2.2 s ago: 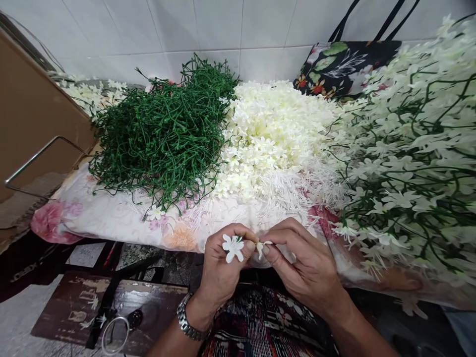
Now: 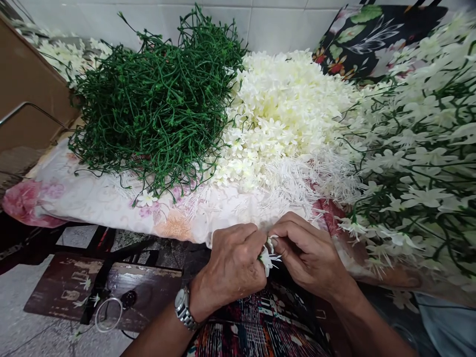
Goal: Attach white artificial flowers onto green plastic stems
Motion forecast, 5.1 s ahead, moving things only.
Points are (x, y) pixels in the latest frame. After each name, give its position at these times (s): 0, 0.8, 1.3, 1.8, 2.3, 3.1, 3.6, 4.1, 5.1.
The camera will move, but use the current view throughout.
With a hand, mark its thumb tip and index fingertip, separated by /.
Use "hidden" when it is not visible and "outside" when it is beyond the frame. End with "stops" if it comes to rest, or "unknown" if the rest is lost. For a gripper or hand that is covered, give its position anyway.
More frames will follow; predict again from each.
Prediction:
green stem with white flower: (266, 258) (250, 242) (245, 242) (244, 243) (243, 244) (241, 239) (234, 236) (238, 237) (226, 227)
white artificial blossom: (271, 242) (268, 237) (264, 235) (263, 235) (259, 236) (255, 232) (254, 231) (257, 229) (254, 227)
left hand: (246, 254)/(261, 259) (245, 242)/(261, 240) (248, 237)/(261, 238) (248, 235)/(260, 239) (241, 239)/(257, 237) (239, 240)/(255, 236) (249, 235)/(254, 236) (246, 234)/(257, 235) (254, 228)/(245, 226)
right hand: (275, 235)/(272, 246) (276, 235)/(275, 239) (273, 231)/(267, 238) (271, 235)/(267, 237) (267, 232)/(262, 238) (264, 229)/(257, 233) (267, 231)/(259, 236) (267, 228)/(260, 234) (288, 231)/(283, 221)

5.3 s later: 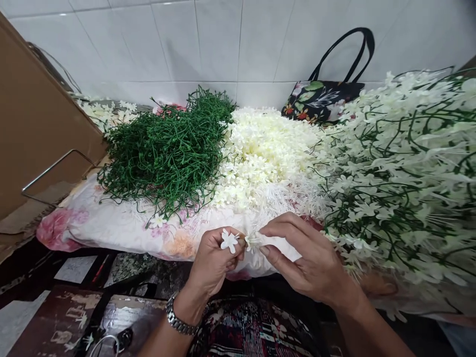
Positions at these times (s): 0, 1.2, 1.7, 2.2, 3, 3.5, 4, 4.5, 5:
white artificial blossom: hidden hidden hidden hidden hidden (236, 217) (245, 239) (250, 244) (252, 248)
left hand: (252, 240)/(243, 245) (215, 224)/(225, 223) (227, 225)/(233, 235) (247, 235)/(250, 242) (234, 207)/(241, 211) (229, 215)/(232, 221) (240, 237)/(242, 239) (239, 245)/(255, 248) (243, 246)/(252, 254)

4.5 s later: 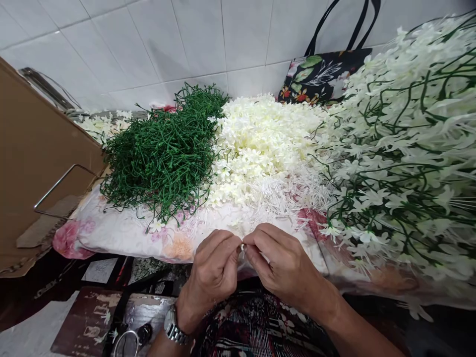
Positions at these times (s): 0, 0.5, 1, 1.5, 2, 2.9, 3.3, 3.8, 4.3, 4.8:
white artificial blossom: (242, 246) (244, 250) (255, 236) (255, 237) (253, 239) (254, 240) (256, 240) (254, 252) (239, 251) (240, 244)
green plastic stem: hidden hidden hidden hidden hidden (198, 226) (202, 243) (215, 286) (234, 257) (237, 251)
left hand: (232, 247)/(247, 250) (236, 248)/(245, 256) (209, 229)/(219, 232) (205, 199)/(211, 207) (197, 208)/(200, 211) (189, 234)/(197, 229) (193, 242)/(199, 241) (221, 247)/(223, 251) (233, 253)/(237, 257) (238, 248)/(239, 257)
right hand: (250, 241)/(245, 253) (251, 254)/(240, 248) (259, 236)/(254, 239) (263, 236)/(256, 238) (262, 238)/(255, 241) (261, 240)/(256, 242) (261, 241)/(258, 243) (256, 248)/(255, 257) (249, 251)/(245, 258) (250, 246)/(245, 251)

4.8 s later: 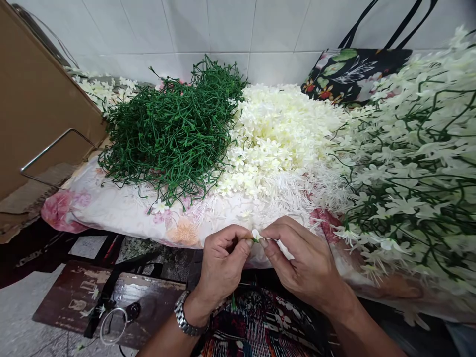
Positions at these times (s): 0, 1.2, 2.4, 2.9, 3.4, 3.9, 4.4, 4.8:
white artificial blossom: (257, 236) (249, 229) (259, 239) (259, 237) (255, 242) (252, 238) (239, 227) (230, 227)
green plastic stem: (251, 242) (244, 236) (254, 241) (254, 239) (227, 284) (227, 282) (229, 271) (238, 247)
left hand: (252, 239)/(253, 249) (247, 234)/(245, 246) (250, 239)/(259, 247) (253, 238)/(258, 246) (253, 243)/(250, 246) (252, 240)/(249, 244) (239, 230)/(231, 231) (232, 229)/(222, 226)
right hand: (268, 238)/(262, 244) (256, 233)/(250, 235) (266, 237)/(259, 243) (266, 237)/(260, 244) (265, 243)/(258, 244) (263, 238)/(255, 246) (273, 240)/(267, 233) (265, 256)/(251, 258)

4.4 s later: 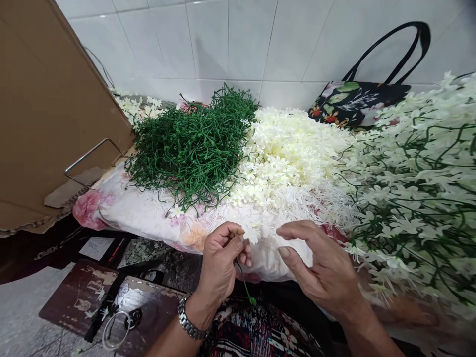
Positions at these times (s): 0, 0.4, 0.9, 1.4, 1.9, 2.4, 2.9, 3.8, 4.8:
white artificial blossom: (251, 233) (244, 232) (231, 258) (217, 235) (208, 236) (203, 233) (224, 243) (224, 241) (216, 249)
green plastic stem: (242, 273) (251, 251) (252, 255) (233, 234) (222, 235) (218, 227) (242, 235) (245, 240) (240, 249)
white artificial blossom: hidden hidden hidden hidden (242, 243) (242, 243) (255, 241) (258, 246) (252, 248)
left hand: (252, 235)/(244, 237) (246, 233)/(237, 230) (260, 252)/(256, 256) (251, 233)/(242, 234) (241, 236)/(228, 232) (233, 228)/(224, 226) (253, 239)/(247, 233) (261, 244)/(249, 243) (255, 249)/(247, 249)
right hand: (283, 247)/(278, 239) (274, 263)/(261, 264) (270, 250)/(255, 241) (272, 229)/(262, 236) (265, 231)/(256, 229) (262, 224)/(260, 231) (262, 239)/(263, 243) (267, 245)/(265, 246) (259, 253)/(252, 253)

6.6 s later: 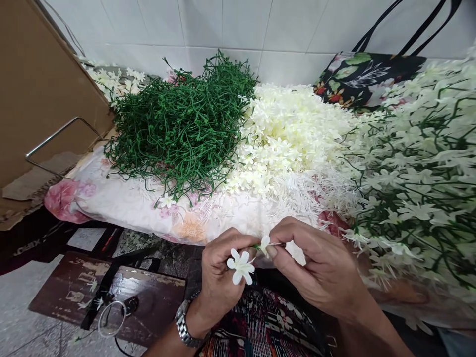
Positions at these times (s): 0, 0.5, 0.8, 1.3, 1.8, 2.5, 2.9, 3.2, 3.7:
white artificial blossom: (240, 266) (245, 259) (245, 252) (247, 248) (243, 244) (249, 250) (250, 250) (250, 245) (257, 244)
green plastic stem: (254, 249) (255, 245) (254, 243) (252, 243) (252, 239) (256, 242) (258, 241) (257, 240) hidden
white artificial blossom: (265, 244) (265, 238) (263, 235) (259, 233) (261, 233) (263, 237) stops
left hand: (254, 248)/(271, 246) (253, 247)/(268, 251) (250, 242)/(258, 256) (247, 243)/(259, 252) (250, 240)/(257, 252) (248, 246)/(259, 256) (250, 246)/(262, 256) (250, 241)/(259, 254) (251, 242)/(258, 257)
right hand: (272, 243)/(272, 253) (274, 241)/(271, 248) (270, 238)/(269, 244) (265, 235)/(263, 240) (269, 235)/(266, 235) (273, 238)/(267, 243) stops

